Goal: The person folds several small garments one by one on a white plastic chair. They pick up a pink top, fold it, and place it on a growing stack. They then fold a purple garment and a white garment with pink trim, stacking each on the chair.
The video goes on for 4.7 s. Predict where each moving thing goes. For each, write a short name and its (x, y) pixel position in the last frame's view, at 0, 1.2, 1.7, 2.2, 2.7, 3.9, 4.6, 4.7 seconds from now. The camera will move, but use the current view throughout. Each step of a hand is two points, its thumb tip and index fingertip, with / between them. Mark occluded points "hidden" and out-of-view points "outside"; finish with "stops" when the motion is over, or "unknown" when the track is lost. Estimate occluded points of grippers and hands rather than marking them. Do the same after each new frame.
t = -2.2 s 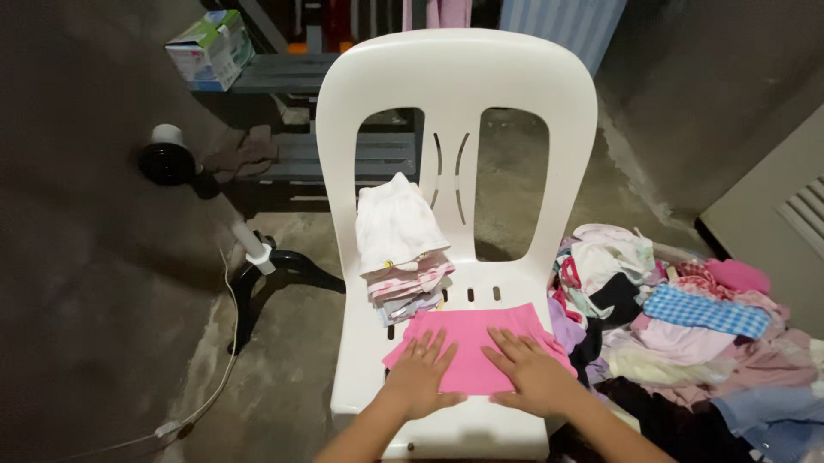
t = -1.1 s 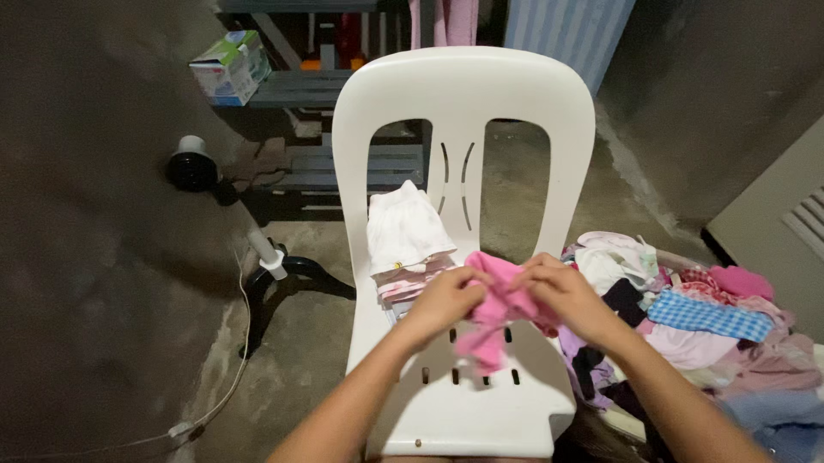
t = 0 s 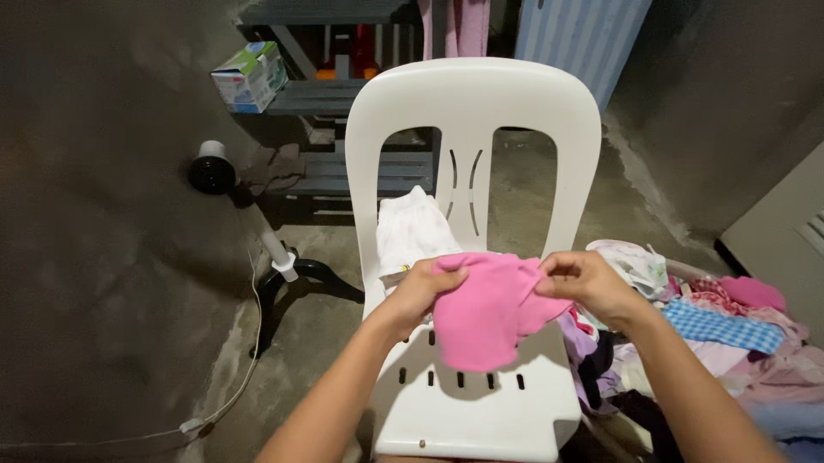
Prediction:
pink top: (489, 309) (412, 216) (409, 220) (396, 208) (394, 219) (413, 228) stops
purple garment: (579, 342) (579, 342) (579, 342) (579, 342) (579, 342) (579, 342) (601, 397) (603, 395)
left hand: (467, 273)/(481, 269) (407, 208)/(369, 183) (403, 223)/(379, 197) (424, 226)/(413, 189) (432, 243)/(417, 197) (691, 303)/(684, 256) (608, 343)/(607, 315) (609, 340)/(605, 316)
right hand: (534, 289)/(535, 288) (424, 176)/(434, 181) (410, 175)/(430, 170) (410, 182)/(413, 171) (386, 229)/(392, 203) (705, 279)/(687, 277) (586, 354)/(589, 344) (598, 350)/(599, 348)

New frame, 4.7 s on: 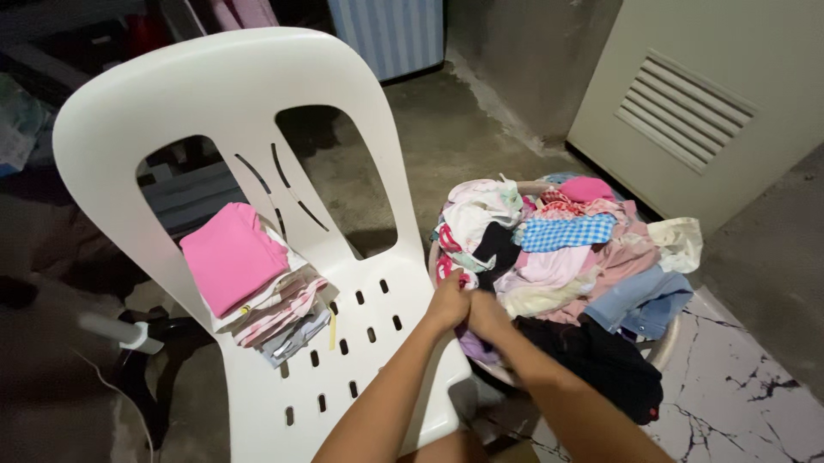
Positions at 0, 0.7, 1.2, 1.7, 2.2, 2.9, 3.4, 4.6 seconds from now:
purple garment: (476, 343) (581, 272) (406, 283) (306, 321) (298, 359) (352, 343) (335, 372) (351, 362)
left hand: (465, 290)/(458, 267) (525, 274)/(498, 238) (391, 240)/(413, 228) (224, 302)/(253, 299) (238, 310)/(243, 304) (302, 310)/(289, 284) (314, 309)/(313, 308) (349, 351)/(346, 335)
right hand: (461, 303)/(463, 299) (577, 173)/(563, 171) (429, 174)/(420, 184) (349, 224)/(342, 232) (353, 301)/(359, 269) (366, 300)/(358, 305) (327, 296)/(305, 281) (373, 323)/(375, 319)

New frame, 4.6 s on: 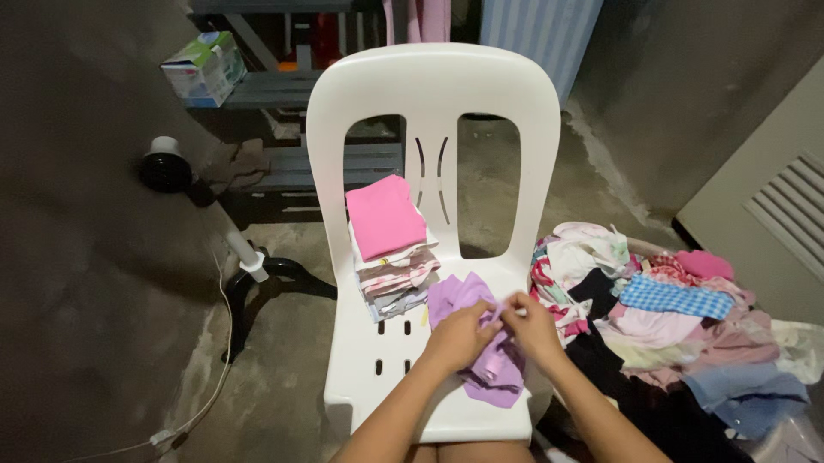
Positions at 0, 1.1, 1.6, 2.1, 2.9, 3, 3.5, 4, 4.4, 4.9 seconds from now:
purple garment: (479, 337) (480, 302) (479, 308) (485, 300) (479, 307) (479, 309) (485, 311) (480, 305) (473, 307) (485, 312)
left hand: (494, 324)/(489, 311) (436, 277)/(439, 265) (447, 281)/(449, 261) (436, 287)/(425, 256) (424, 262)/(440, 260) (429, 270)/(443, 278) (428, 257)/(446, 257) (440, 290)/(445, 279) (449, 287)/(437, 264) (439, 298)/(458, 282)
right hand: (503, 312)/(504, 310) (539, 226)/(527, 228) (530, 251)/(519, 254) (548, 241)/(538, 246) (529, 272)/(515, 274) (536, 269)/(519, 269) (514, 300)/(503, 289) (509, 269)/(492, 270) (516, 283)/(503, 278) (514, 290)/(499, 274)

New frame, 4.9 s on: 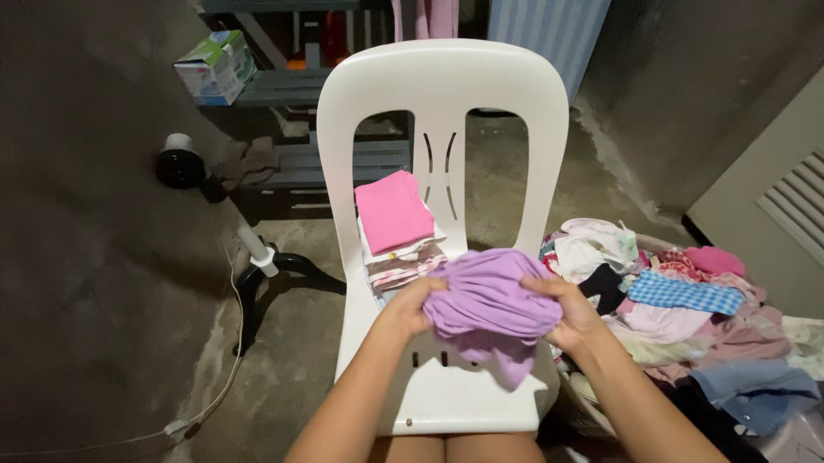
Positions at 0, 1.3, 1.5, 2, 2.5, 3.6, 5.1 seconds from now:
purple garment: (493, 304) (493, 300) (503, 299) (488, 300) (474, 313) (501, 257) (512, 241)
left hand: (448, 290)/(466, 274) (469, 303)/(449, 263) (468, 303)/(464, 293) (445, 254)/(483, 262) (457, 244)/(480, 223) (471, 222)/(497, 193) (537, 245)/(520, 204)
right hand: (523, 281)/(507, 266) (529, 277)/(509, 277) (530, 255)/(506, 256) (514, 288)/(491, 295) (513, 325)/(523, 325) (583, 164)/(594, 161) (538, 171)/(515, 122)

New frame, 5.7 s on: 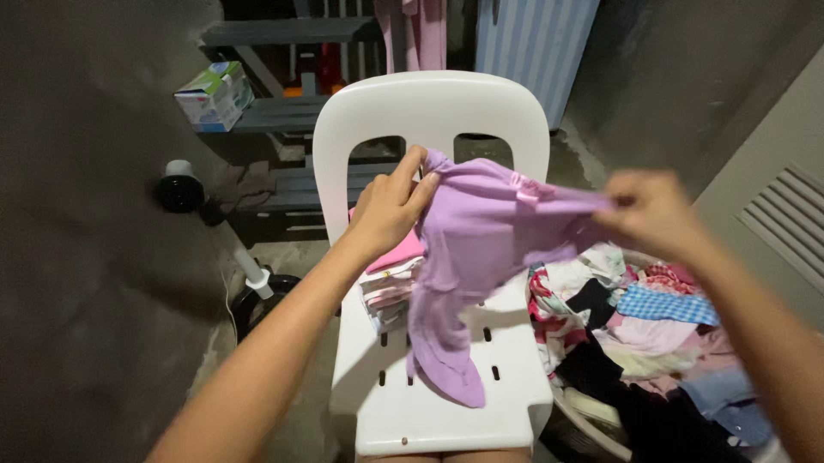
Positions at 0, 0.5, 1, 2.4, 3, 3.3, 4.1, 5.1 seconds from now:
purple garment: (483, 247) (514, 242) (499, 349) (448, 336) (471, 312) (491, 288) (480, 268) (491, 274)
left hand: (434, 174)/(424, 165) (436, 216)/(429, 195) (459, 226)/(488, 223) (445, 269)/(478, 278) (398, 250)/(442, 261) (412, 254)/(415, 257) (385, 181)/(387, 176) (376, 197)/(388, 198)
right hand: (598, 216)/(599, 216) (664, 160)/(668, 163) (547, 211)/(541, 211) (508, 277)/(524, 267) (573, 230)/(562, 236) (603, 204)/(594, 211) (586, 208)/(585, 211) (610, 206)/(595, 204)

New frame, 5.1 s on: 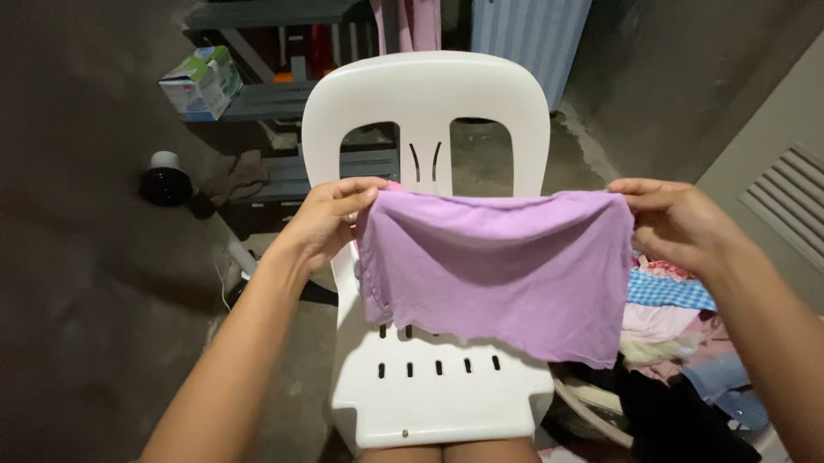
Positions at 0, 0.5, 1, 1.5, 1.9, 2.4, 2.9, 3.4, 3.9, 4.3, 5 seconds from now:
purple garment: (498, 268) (487, 257) (502, 268) (488, 245) (509, 328) (525, 260) (550, 298) (495, 259) (489, 322) (512, 247) (487, 334)
left hand: (375, 187)/(388, 188) (379, 195)/(394, 183) (399, 205)/(401, 194) (375, 182)/(384, 182) (514, 221)/(511, 223) (492, 280)/(496, 242) (502, 278)/(507, 259) (488, 222)/(476, 206) (473, 243)/(452, 239) (451, 257)/(465, 220) (462, 368)/(453, 350)
right hand: (628, 193)/(612, 191) (619, 202)/(594, 182) (596, 211)/(591, 203) (637, 214)/(634, 218) (525, 236)/(518, 231) (553, 215)/(546, 210) (584, 217)/(577, 208) (561, 230)/(563, 221) (543, 266)/(532, 249) (562, 262)/(560, 240) (536, 368)/(532, 361)

